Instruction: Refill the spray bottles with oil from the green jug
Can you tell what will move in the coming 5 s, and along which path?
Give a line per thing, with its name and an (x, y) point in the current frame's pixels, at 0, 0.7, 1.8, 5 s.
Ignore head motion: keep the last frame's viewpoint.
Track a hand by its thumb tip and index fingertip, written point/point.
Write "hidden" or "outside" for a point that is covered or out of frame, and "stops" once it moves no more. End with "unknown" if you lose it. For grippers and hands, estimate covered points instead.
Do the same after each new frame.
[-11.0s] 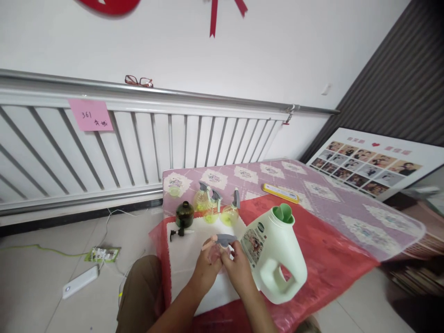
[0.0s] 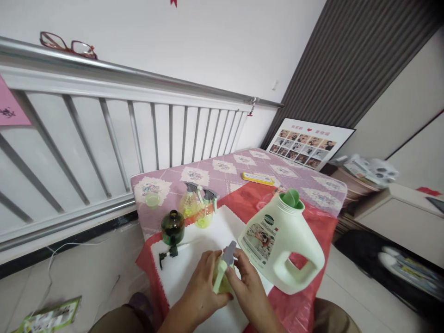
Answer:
yellow spray bottle: (221, 277) (221, 276) (231, 294) (209, 266)
gray spray head with green trigger: (226, 258) (257, 245) (195, 234) (190, 242)
large pale green jug: (283, 242) (283, 242) (283, 242) (304, 279)
right hand: (225, 263)/(223, 253) (240, 243)/(240, 238) (201, 235)/(199, 227) (292, 264)/(290, 248)

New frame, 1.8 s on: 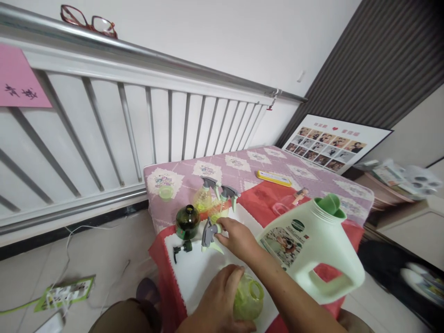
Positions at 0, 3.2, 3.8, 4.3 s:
yellow spray bottle: (248, 299) (224, 267) stops
gray spray head with green trigger: (210, 232) (205, 241) stops
large pale green jug: (312, 250) (349, 302) (351, 302) hidden
left hand: outside/(242, 270) (231, 288)/(216, 247) stops
right hand: (217, 234)/(214, 225) (334, 283)/(328, 263) (336, 282)/(331, 274) unknown

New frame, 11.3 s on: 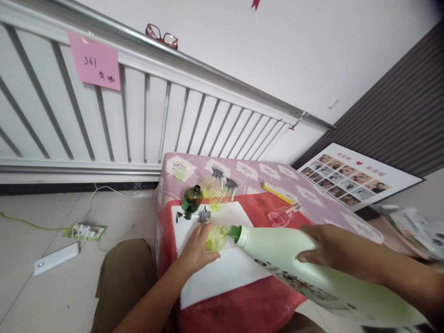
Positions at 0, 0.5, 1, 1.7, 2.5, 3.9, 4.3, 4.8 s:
large pale green jug: (306, 267) (306, 267) (306, 267) (307, 267) (307, 268) (301, 266) (282, 220) (269, 211)
right hand: (299, 255)/(298, 251) (300, 255)/(298, 251) (300, 256)/(299, 253) (301, 256)/(298, 252) (301, 256)/(298, 252) (310, 249)/(298, 243) (297, 223)/(296, 224) (276, 218)/(275, 219)

